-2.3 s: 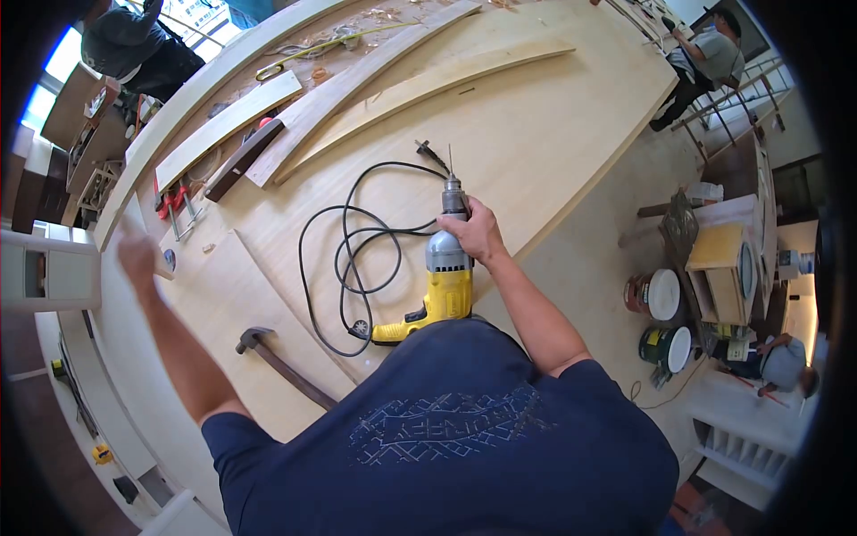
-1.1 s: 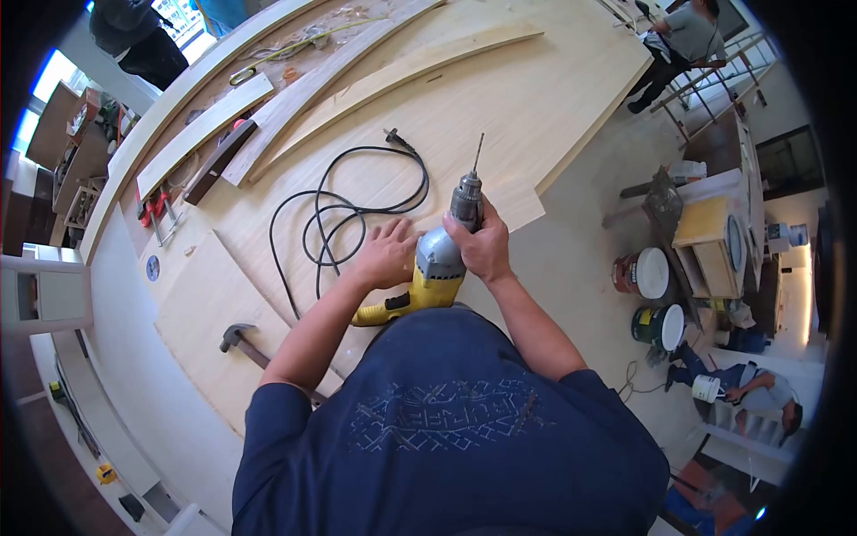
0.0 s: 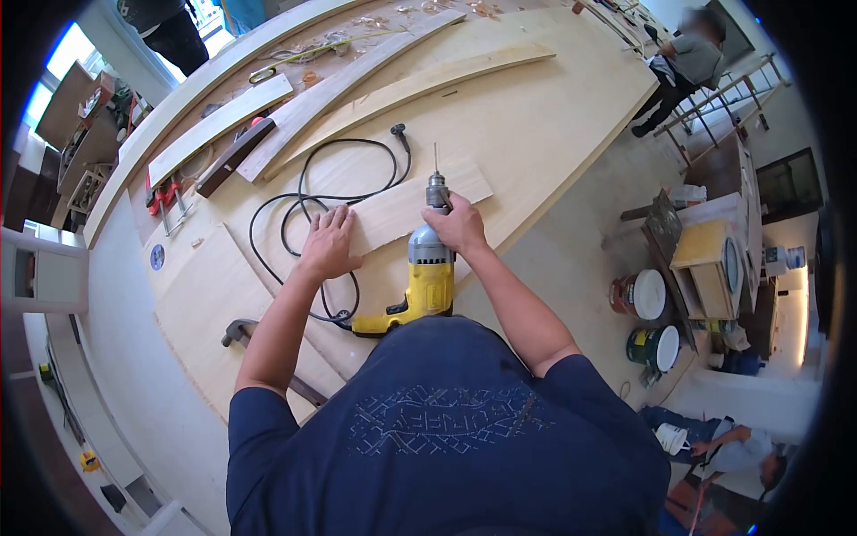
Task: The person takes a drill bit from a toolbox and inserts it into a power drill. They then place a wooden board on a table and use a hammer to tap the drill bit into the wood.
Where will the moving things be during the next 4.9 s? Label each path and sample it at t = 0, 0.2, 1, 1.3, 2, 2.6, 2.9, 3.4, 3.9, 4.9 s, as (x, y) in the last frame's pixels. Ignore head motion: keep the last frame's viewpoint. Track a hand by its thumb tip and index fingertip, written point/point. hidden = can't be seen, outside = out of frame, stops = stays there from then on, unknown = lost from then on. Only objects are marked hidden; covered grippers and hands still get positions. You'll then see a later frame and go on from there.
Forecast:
claw hammer with dark handle: (254, 347) (254, 347) (271, 359) (272, 361) (257, 369) (325, 180) (338, 138) (395, 46) (391, 67) (372, 44)
thin metal punch rod: hidden hidden (441, 168) (413, 160) (422, 141) (408, 140) (405, 142) stops
left hand: (358, 261)/(349, 210) (359, 257)/(348, 207) (265, 344)/(247, 353) (265, 344)/(251, 350) (247, 347)/(242, 350) (322, 232)/(321, 212) (318, 193)/(316, 169) (347, 109)/(359, 90) (335, 116)/(350, 100) (330, 106)/(328, 88)
right hand: (427, 210)/(439, 206) (418, 215)/(432, 211) (445, 158)/(436, 158) (407, 159)/(400, 168) (418, 133)/(407, 136) (399, 137)/(397, 151) (396, 139)/(397, 155) (397, 145)/(398, 162) stops

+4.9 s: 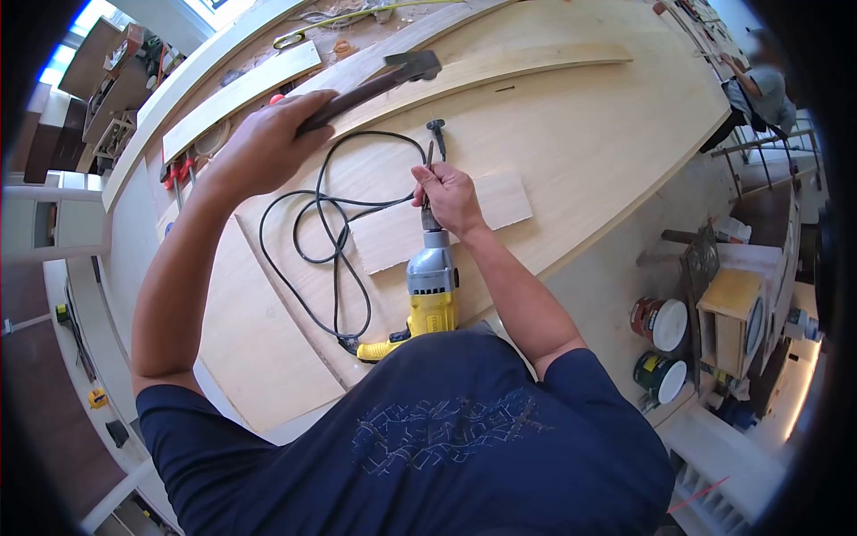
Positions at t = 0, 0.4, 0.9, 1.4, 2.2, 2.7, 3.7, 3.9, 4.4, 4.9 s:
claw hammer with dark handle: (341, 105) (307, 155) (339, 129) (364, 99) (354, 84) (306, 170) (315, 178) (320, 178) stops
thin metal punch rod: (428, 169) (425, 162) (433, 160) (433, 164) (427, 171) (457, 168) (438, 164) (439, 166) (438, 165) (432, 163)
left hand: (327, 133)/(329, 103) (298, 185)/(289, 171) (323, 155)/(323, 121) (334, 111)/(345, 91) (320, 109)/(325, 93) (287, 215)/(278, 191) (294, 221)/(282, 201) (294, 219)/(287, 193) (300, 225)/(288, 200) (302, 224)/(291, 201)
right hand: (414, 168)/(416, 187) (415, 162)/(417, 184) (421, 159)/(419, 179) (421, 167)/(419, 181) (416, 172)/(414, 185) (436, 180)/(448, 185) (431, 153)/(422, 168) (433, 154)/(422, 169) (430, 153)/(417, 163) (425, 159)/(418, 170)

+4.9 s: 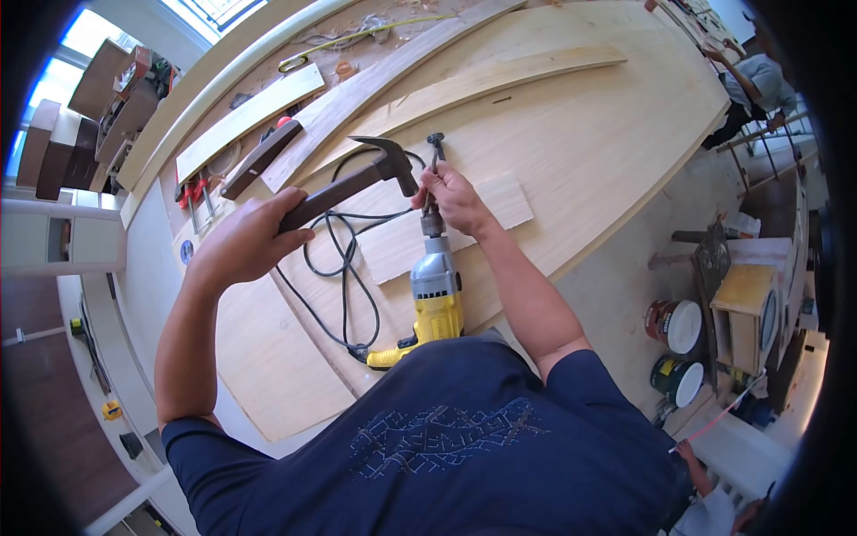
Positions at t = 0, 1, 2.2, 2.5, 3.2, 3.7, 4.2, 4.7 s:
claw hammer with dark handle: (325, 197) (349, 113) (306, 261) (298, 259) (324, 260) (330, 290) (329, 285) (327, 263)
thin metal punch rod: (431, 176) (425, 186) (446, 194) (432, 183) (429, 191) (423, 199) (454, 171) (416, 179)
left hand: (308, 235)/(298, 214) (327, 122)/(329, 104) (307, 295)/(299, 283) (298, 300)/(290, 288) (334, 286)/(327, 281) (342, 319)/(336, 317) (336, 319)/(328, 314) (331, 299)/(321, 293)
right hand: (424, 172)/(418, 183) (417, 183)/(413, 192) (425, 221)/(446, 213) (412, 217)/(434, 206) (405, 203)/(434, 204) (403, 214)/(431, 208) (451, 156)/(435, 166) (406, 172)/(398, 170)

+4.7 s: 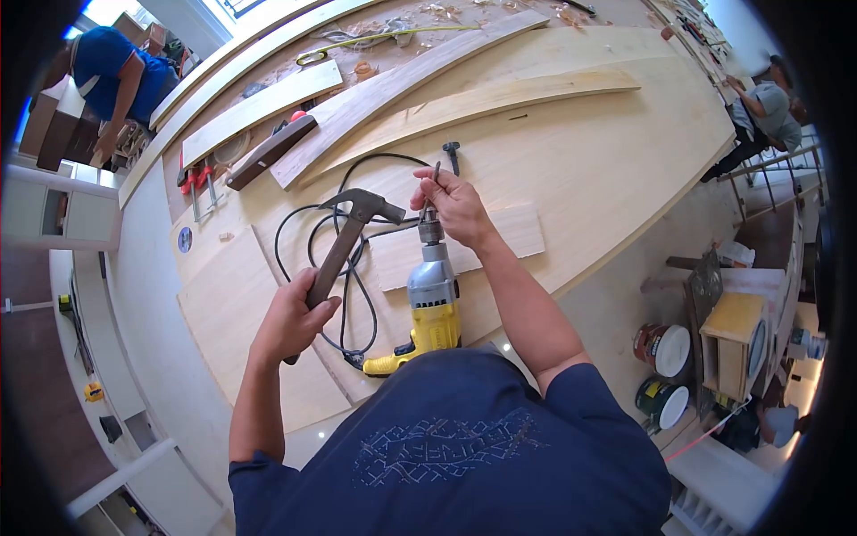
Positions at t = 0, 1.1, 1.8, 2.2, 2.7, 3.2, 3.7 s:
claw hammer with dark handle: (332, 264) (299, 77) (351, 275) (380, 274) stops
thin metal punch rod: (431, 188) (419, 191) (492, 191) (520, 241) (537, 273) (537, 266) (613, 254)
left hand: (338, 301)/(327, 294) (300, 133)/(295, 113) (357, 302)/(350, 292) (376, 306)/(373, 283) (375, 319)/(377, 305) (388, 350)/(392, 338) (402, 357)/(404, 347)
right hand: (423, 180)/(413, 177) (409, 195)/(404, 203) (483, 186)/(471, 189) (507, 236)/(502, 250) (530, 269)/(532, 273) (523, 270)/(527, 273) (601, 248)/(598, 263)

